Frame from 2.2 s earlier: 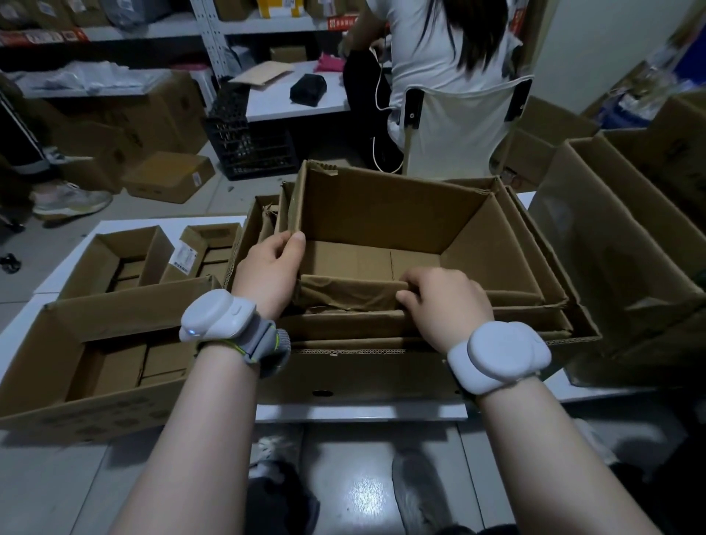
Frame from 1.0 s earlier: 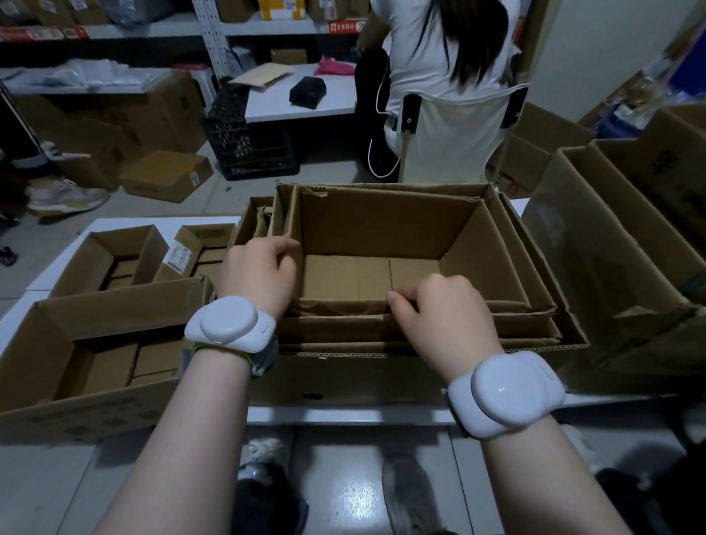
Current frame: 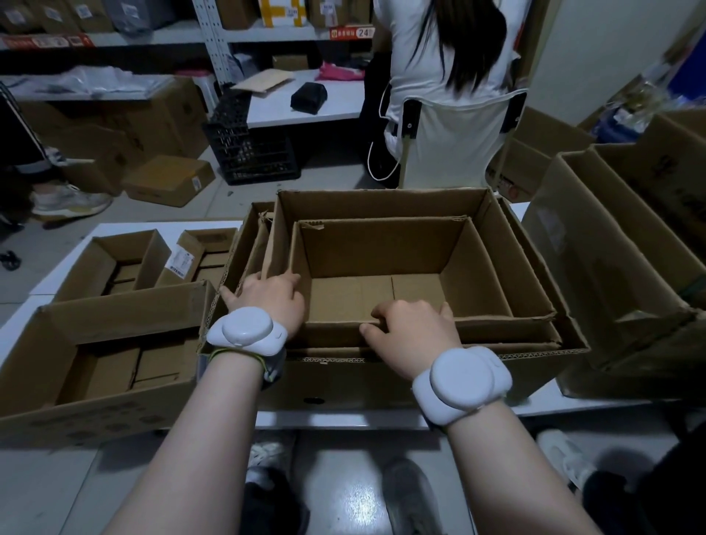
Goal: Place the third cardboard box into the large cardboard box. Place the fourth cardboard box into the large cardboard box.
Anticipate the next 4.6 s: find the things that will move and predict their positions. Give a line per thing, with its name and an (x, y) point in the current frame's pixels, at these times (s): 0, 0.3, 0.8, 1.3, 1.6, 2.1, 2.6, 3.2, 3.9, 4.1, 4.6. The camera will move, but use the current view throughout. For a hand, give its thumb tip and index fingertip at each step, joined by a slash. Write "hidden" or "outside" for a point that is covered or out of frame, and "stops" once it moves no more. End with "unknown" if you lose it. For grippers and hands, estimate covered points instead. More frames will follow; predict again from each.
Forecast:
medium cardboard box with printed Chinese text: (110, 357) (110, 357) (110, 357) (110, 357) (102, 368) (123, 359) (136, 373) (70, 331) outside (35, 157) (222, 131)
left hand: (291, 287)/(297, 270) (286, 286)/(291, 255) (172, 271)/(180, 242) (10, 344)/(12, 318) outside (20, 389)/(30, 432) (43, 408)/(39, 433) outside outside outside (108, 257)/(111, 251)
right hand: (362, 316)/(372, 319) (354, 316)/(365, 310) (285, 304)/(294, 287) (94, 368)/(101, 338) (103, 435)/(128, 380) (163, 415)/(184, 376) (174, 424)/(194, 417) (149, 397)/(144, 373) (136, 290)/(153, 220) (162, 265)/(182, 201) (320, 241)/(344, 176)

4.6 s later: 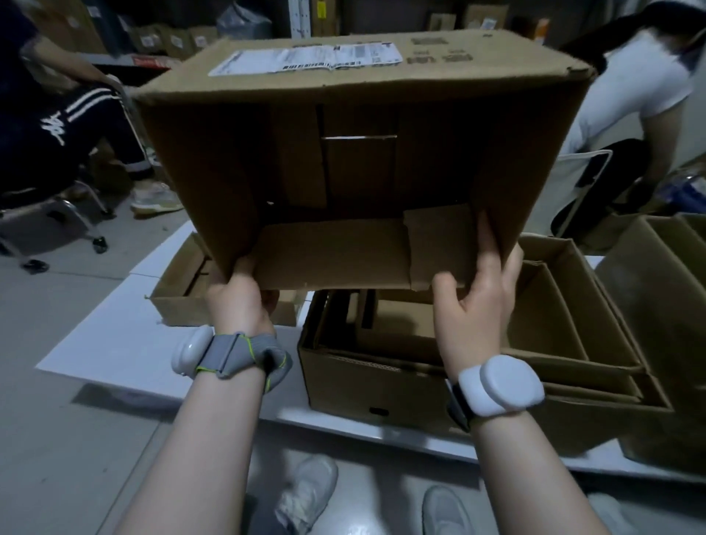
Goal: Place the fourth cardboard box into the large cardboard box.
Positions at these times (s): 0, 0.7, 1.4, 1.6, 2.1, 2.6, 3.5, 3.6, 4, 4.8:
medium cardboard box with printed Chinese text: (359, 165) (497, 211) (515, 240) (511, 247) (507, 252) (511, 253) (517, 246) (515, 243) (514, 241) (505, 267)
left hand: (257, 254)/(252, 249) (360, 252)/(371, 262) (410, 231)/(390, 263) (418, 233)/(398, 260) (438, 251)/(399, 247) (441, 249)/(401, 217) (443, 243)/(415, 211) (442, 240)/(415, 206) (460, 244)/(437, 204) (433, 251)/(414, 241)
right hand: (443, 268)/(473, 217) (550, 299)/(592, 254) (580, 307)/(590, 289) (582, 307)/(572, 302) (582, 295)/(567, 309) (590, 298)/(570, 309) (603, 282)/(586, 291) (599, 283)/(577, 294) (595, 295)/(575, 307) (580, 291)/(569, 302)

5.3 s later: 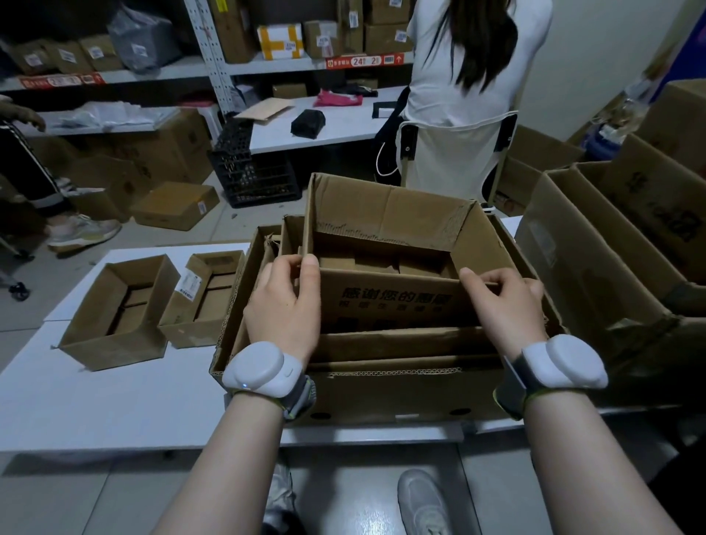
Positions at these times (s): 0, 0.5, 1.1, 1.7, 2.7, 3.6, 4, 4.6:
medium cardboard box with printed Chinese text: (397, 256) (396, 257) (394, 269) (386, 277) (386, 279) (388, 288) (386, 290) (387, 296)
left hand: (305, 256)/(307, 260) (299, 256)/(306, 272) (311, 280)/(301, 258) (338, 316)/(342, 326) (348, 310)/(343, 331) (365, 348)/(360, 335) (366, 360)/(358, 343) (367, 365)/(349, 339)
right hand: (464, 268)/(470, 280) (462, 264)/(472, 275) (450, 277)/(474, 276) (451, 297)/(454, 296) (454, 305)/(454, 304) (401, 317)/(436, 353) (396, 310)/(431, 349) (387, 311)/(421, 339)

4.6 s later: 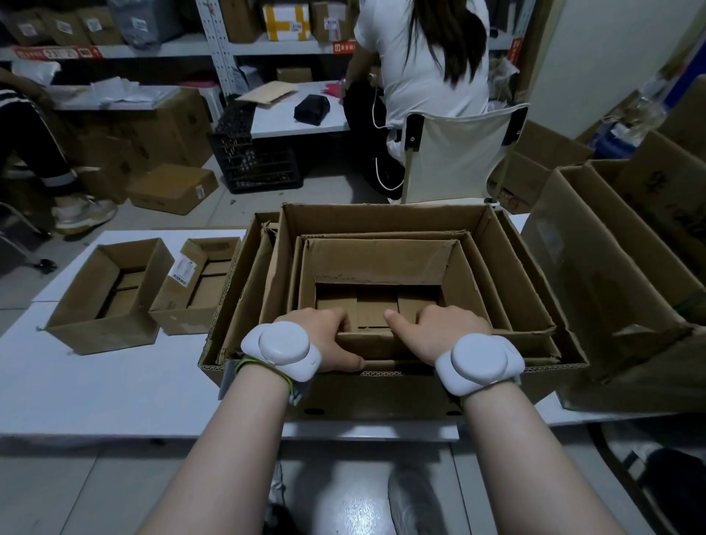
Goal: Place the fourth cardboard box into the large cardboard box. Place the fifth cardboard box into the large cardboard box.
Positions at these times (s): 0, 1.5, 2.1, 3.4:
left hand: (363, 361)/(345, 334) (275, 309)/(289, 285) (121, 334)/(137, 320) (40, 438)/(62, 418)
right hand: (386, 307)/(420, 337) (335, 325)/(348, 309) (211, 315)/(224, 294) (81, 437)/(123, 391)

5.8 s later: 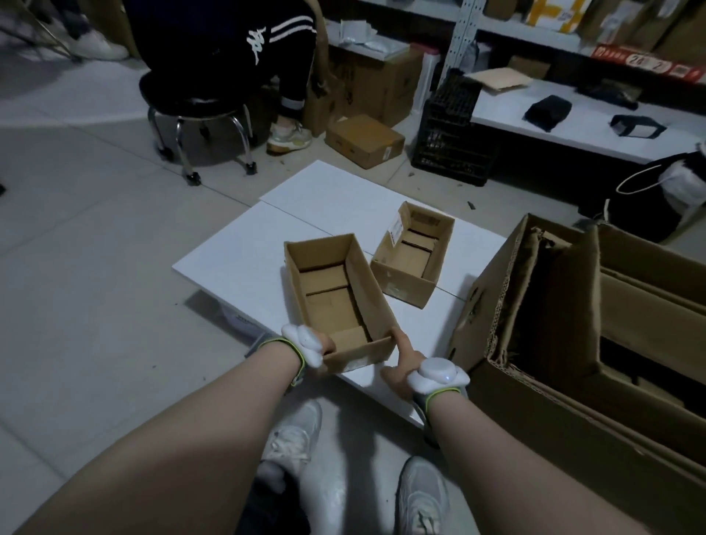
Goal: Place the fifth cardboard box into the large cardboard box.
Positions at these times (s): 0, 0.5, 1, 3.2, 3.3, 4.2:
small plain open cardboard box: (336, 300) (345, 328) (342, 328) (348, 327) (356, 304) (607, 182)
right hand: (386, 362)/(394, 321) (394, 375)/(387, 358) (380, 369)/(378, 367) (412, 366)/(407, 345) (429, 341)/(418, 315) (673, 285)/(695, 226)

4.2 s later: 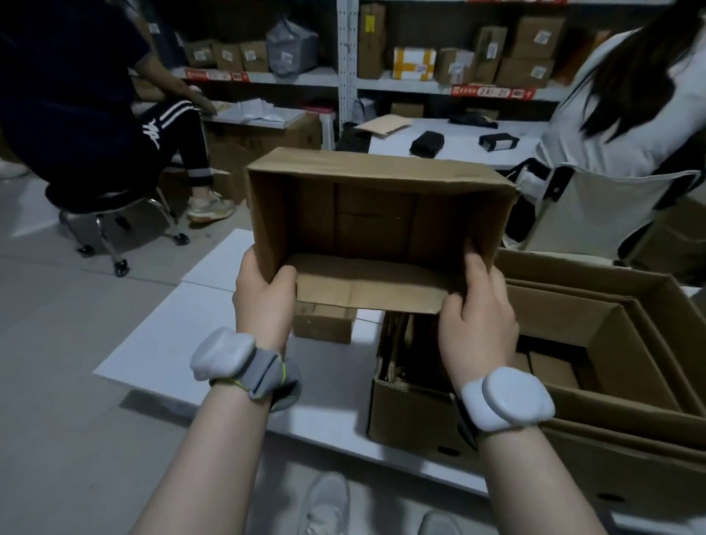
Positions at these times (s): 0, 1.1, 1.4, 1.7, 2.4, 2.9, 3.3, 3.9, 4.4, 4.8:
small plain open cardboard box: (377, 232) (577, 283) (581, 290) (570, 308) (576, 314) (573, 324) (569, 327) (562, 329) stops
left hand: (288, 268)/(284, 247) (453, 290)/(457, 254) (475, 293)/(470, 259) (493, 307)/(480, 287) (497, 331)/(502, 320) (513, 332)/(503, 324) (508, 340)/(495, 338) (497, 342)/(488, 338) (495, 346)/(488, 346) (499, 336)/(498, 312)
right hand: (462, 287)/(465, 241) (663, 368)/(667, 315) (671, 372)/(669, 323) (667, 372)/(661, 335) (676, 363)/(652, 354) (670, 364)/(646, 347) (650, 365)/(639, 345) (616, 376)/(628, 363) (608, 376)/(620, 363) (620, 370)/(628, 365)

